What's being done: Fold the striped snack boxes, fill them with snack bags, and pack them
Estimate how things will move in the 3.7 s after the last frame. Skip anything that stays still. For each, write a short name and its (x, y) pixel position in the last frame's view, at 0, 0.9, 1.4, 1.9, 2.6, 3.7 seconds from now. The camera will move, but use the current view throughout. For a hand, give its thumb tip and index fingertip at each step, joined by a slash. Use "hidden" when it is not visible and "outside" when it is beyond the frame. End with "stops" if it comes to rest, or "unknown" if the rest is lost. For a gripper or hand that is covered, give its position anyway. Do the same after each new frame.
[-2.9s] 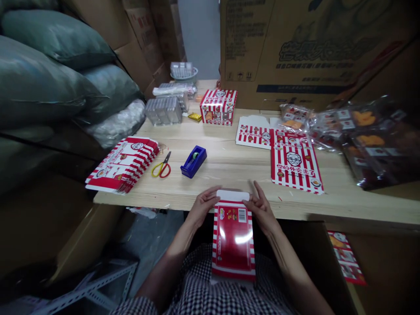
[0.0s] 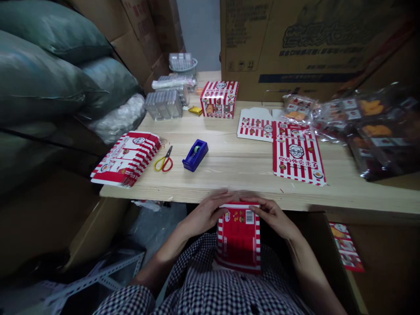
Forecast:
red and white striped snack box: (238, 236) (233, 203) (237, 223) (238, 224) (235, 210) (232, 201)
left hand: (229, 211)/(238, 199) (210, 167)/(206, 155) (228, 200)/(230, 196) (230, 202)/(229, 198) (222, 194)/(224, 180) (187, 161)/(186, 165)
right hand: (251, 207)/(243, 199) (248, 188)/(243, 180) (246, 202)/(240, 193) (246, 202)/(246, 192) (256, 185)/(255, 177) (250, 188)/(252, 180)

